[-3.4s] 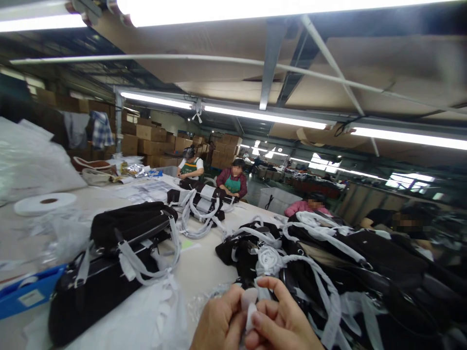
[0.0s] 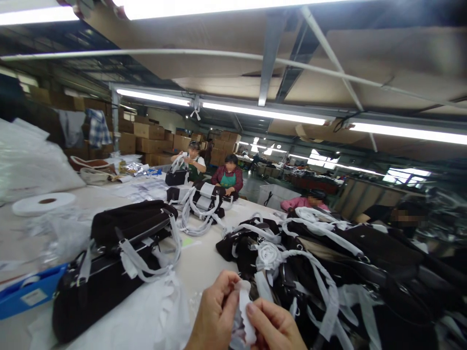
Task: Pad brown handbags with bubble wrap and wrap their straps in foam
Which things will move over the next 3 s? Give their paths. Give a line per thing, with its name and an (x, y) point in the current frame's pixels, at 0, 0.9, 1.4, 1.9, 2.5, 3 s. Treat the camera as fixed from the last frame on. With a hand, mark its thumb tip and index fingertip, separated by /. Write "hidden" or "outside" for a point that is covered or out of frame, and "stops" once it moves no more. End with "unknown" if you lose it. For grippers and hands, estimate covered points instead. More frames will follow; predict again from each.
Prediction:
dark brown handbag with foam-wrapped straps: hidden hidden (239, 341) outside outside outside
left hand: (243, 288)/(243, 289) (233, 299)/(239, 307) (235, 302)/(236, 306) (249, 313)/(246, 308) (229, 332)/(245, 314) outside

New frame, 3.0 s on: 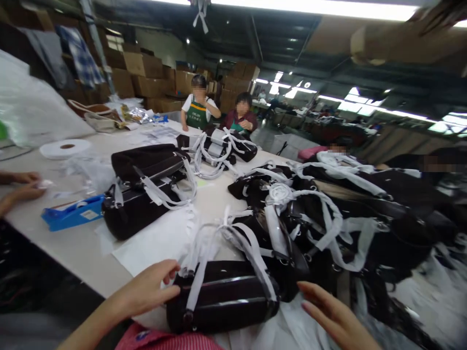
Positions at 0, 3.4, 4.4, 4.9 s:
dark brown handbag with foam-wrapped straps: (223, 295) (228, 249) (227, 245) (227, 244)
left hand: (173, 289)/(182, 275) (228, 312)/(218, 304) unknown
right hand: (305, 304)/(296, 288) (219, 305)/(224, 312) unknown

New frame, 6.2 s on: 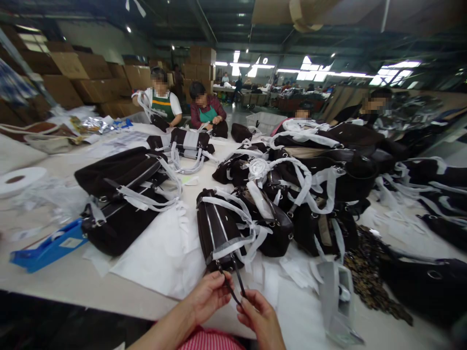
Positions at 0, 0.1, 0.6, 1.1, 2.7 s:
left hand: (227, 276)/(227, 277) (225, 275)/(226, 277) (227, 273)/(228, 274) (231, 268)/(234, 271) (249, 274)/(248, 271)
right hand: (241, 298)/(240, 297) (244, 293)/(244, 291) (232, 296)/(233, 305) (235, 297)/(236, 299) (263, 291)/(255, 276)

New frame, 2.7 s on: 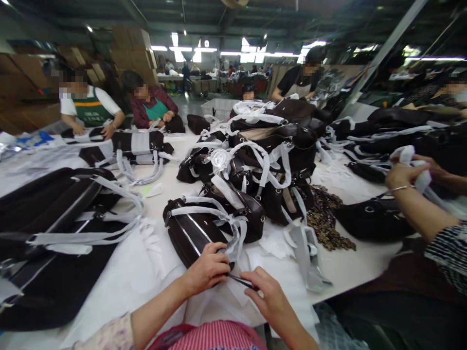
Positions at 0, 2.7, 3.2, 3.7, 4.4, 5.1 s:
dark brown handbag with foam-wrapped straps: (196, 233) (109, 231) (113, 212) (119, 203) (126, 209) (126, 209)
dark brown handbag with tan strap: (237, 209) (237, 209) (237, 209) (237, 209) (226, 219) (203, 261)
left hand: (231, 281)/(230, 276) (112, 237)/(110, 222) (107, 220)/(111, 223) (127, 227)/(138, 218) (156, 320)/(171, 280) (206, 256)/(203, 252)

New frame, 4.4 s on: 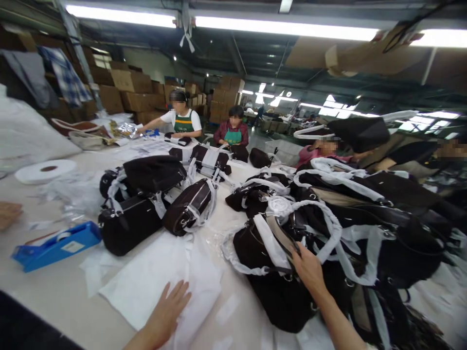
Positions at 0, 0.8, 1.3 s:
dark brown handbag with tan strap: (274, 272) (238, 304) (242, 306)
left hand: (167, 328)/(191, 296) (243, 302)/(239, 293) unknown
right hand: (291, 248)/(289, 248) (262, 309)/(257, 301) (267, 306)/(270, 283)

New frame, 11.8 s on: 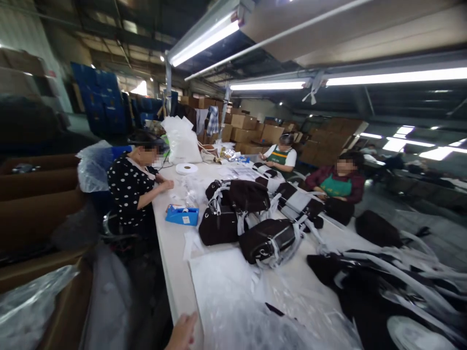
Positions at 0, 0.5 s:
left hand: (204, 303)/(198, 313) (228, 311)/(221, 320)

